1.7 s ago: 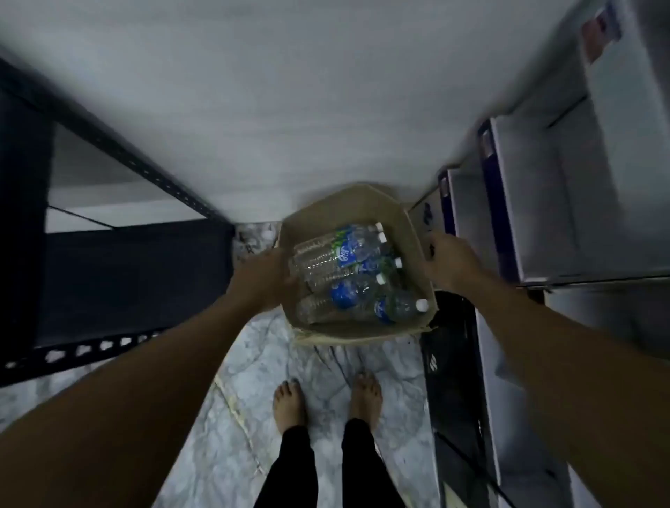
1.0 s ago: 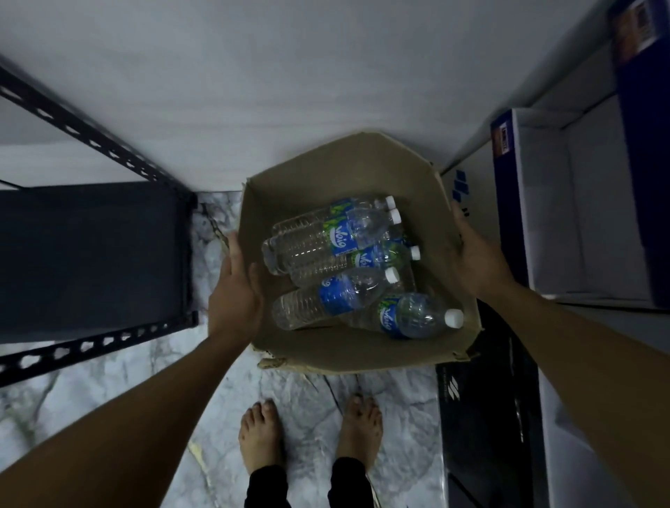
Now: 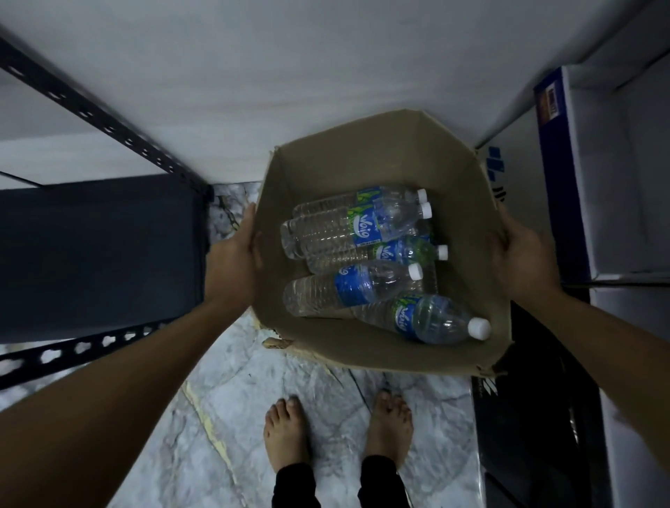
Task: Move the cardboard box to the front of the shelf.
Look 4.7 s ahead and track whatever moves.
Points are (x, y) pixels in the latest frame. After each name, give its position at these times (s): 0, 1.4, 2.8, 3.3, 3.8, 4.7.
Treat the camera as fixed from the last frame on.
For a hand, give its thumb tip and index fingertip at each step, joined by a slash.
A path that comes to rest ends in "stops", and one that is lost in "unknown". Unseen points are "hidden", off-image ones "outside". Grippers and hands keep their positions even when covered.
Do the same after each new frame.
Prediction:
open brown cardboard box: (381, 246) hidden hidden hidden hidden outside

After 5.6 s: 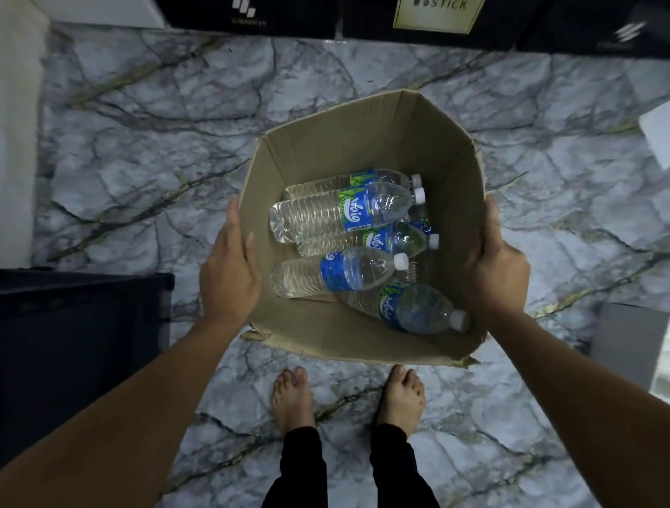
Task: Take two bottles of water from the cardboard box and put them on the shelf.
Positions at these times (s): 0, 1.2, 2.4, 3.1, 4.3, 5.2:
clear water bottle with blue label: (345, 211) (347, 208) (267, 159) (245, 187) (223, 196) (199, 217)
clear water bottle with blue label: (337, 272) (337, 272) (337, 268) (318, 249) (318, 240) (343, 245)
left hand: (247, 234)/(227, 199) (348, 244)/(348, 181) (302, 201)/(239, 127) (272, 228)/(219, 159) (258, 222)/(200, 164) (240, 237)/(184, 188)
right hand: (480, 237)/(496, 197) (400, 250)/(401, 221) (394, 257)/(412, 249) (352, 220)/(349, 202) (296, 239)/(362, 217) (330, 242)/(387, 210)

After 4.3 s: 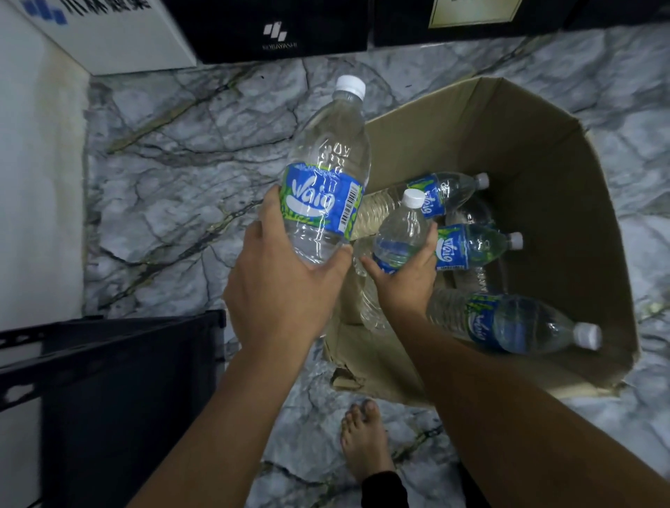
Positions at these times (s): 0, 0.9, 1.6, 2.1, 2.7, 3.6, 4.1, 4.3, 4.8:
clear water bottle with blue label: (317, 215) (298, 240) hidden hidden hidden hidden hidden hidden hidden
clear water bottle with blue label: (394, 257) (447, 253) hidden hidden hidden hidden hidden hidden hidden
left hand: (349, 242)/(277, 183) (335, 262)/(264, 212) unknown
right hand: (364, 259)/(436, 225) (425, 256)/(489, 211) unknown

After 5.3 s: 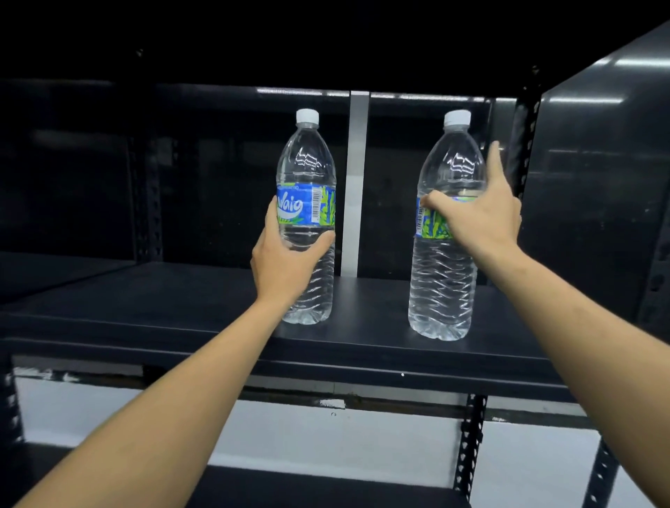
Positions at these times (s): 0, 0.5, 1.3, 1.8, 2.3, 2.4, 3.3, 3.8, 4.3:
clear water bottle with blue label: (448, 227) (451, 230) (460, 229) (453, 227) (438, 225) (436, 224) (426, 222) (422, 218) (422, 218)
left hand: (331, 230)/(288, 196) (333, 234)/(273, 205) (449, 285)/(427, 237) (442, 286)/(416, 241) (431, 274)/(419, 238) (428, 271)/(418, 240) (417, 268)/(406, 237) (425, 266)/(414, 236) (383, 265)/(385, 214)
right hand: (431, 193)/(499, 142) (425, 244)/(483, 207) (433, 300)/(461, 266) (431, 296)/(456, 267) (423, 285)/(444, 264) (420, 281)/(440, 262) (416, 278)/(423, 255) (430, 281)/(442, 249) (403, 294)/(415, 261)

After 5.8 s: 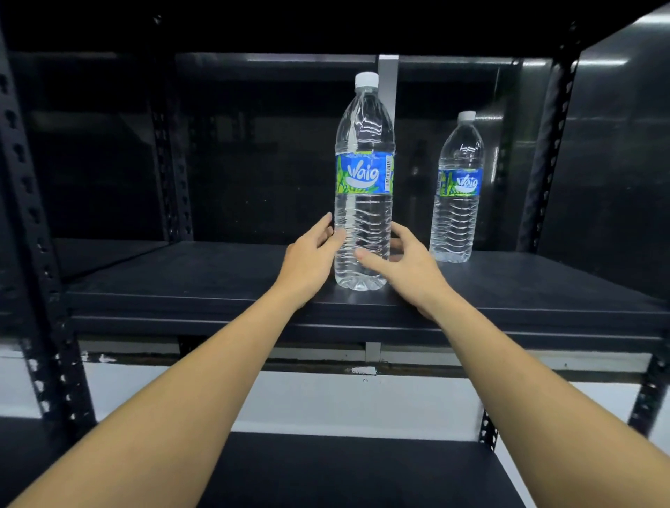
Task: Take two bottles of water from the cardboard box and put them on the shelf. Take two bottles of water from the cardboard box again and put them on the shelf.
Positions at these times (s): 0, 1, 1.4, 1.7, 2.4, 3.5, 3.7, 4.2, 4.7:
clear water bottle with blue label: (364, 186) (440, 188) (471, 189) (478, 188) (483, 187) hidden hidden hidden hidden
left hand: (349, 227)/(340, 212) (445, 235)/(406, 210) (465, 236)/(446, 210) (472, 235)/(460, 211) (478, 239)/(463, 205) outside outside outside outside
right hand: (351, 257)/(374, 224) (427, 264)/(461, 210) (460, 261)/(474, 214) (470, 257)/(480, 219) (484, 259)/(504, 225) unknown

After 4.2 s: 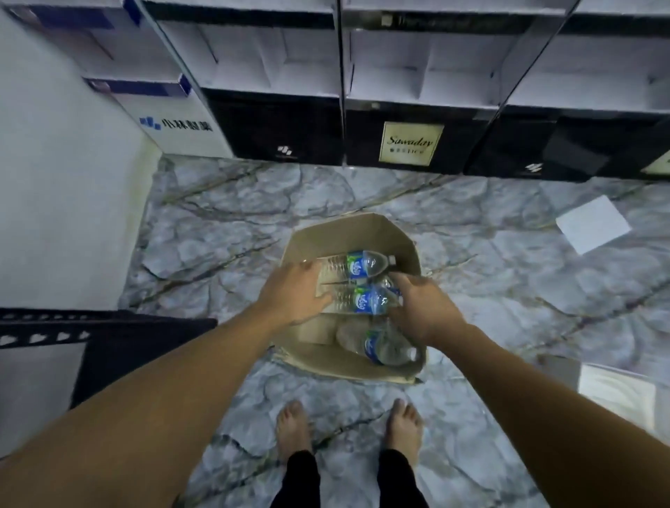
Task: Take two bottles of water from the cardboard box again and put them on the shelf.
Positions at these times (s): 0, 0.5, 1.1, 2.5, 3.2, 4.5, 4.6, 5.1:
clear water bottle with blue label: (358, 300) (358, 300) (355, 299) (325, 295) (321, 294) stops
clear water bottle with blue label: (375, 344) (375, 344) (375, 344) (369, 342) (353, 297) (343, 302) (344, 302) (358, 301)
left hand: (334, 290)/(318, 263) (353, 311)/(348, 283) (363, 315)/(358, 279) (334, 307)/(322, 287) (335, 304)/(319, 287) (327, 297)/(310, 286) (327, 297)/(310, 286) (334, 299)/(315, 285)
right hand: (389, 306)/(392, 276) (371, 310)/(377, 287) (377, 306)/(381, 289) (374, 361)/(376, 323) (374, 311)/(375, 288) (334, 289)/(363, 297) (337, 291)/(364, 298) (352, 292)/(380, 284)

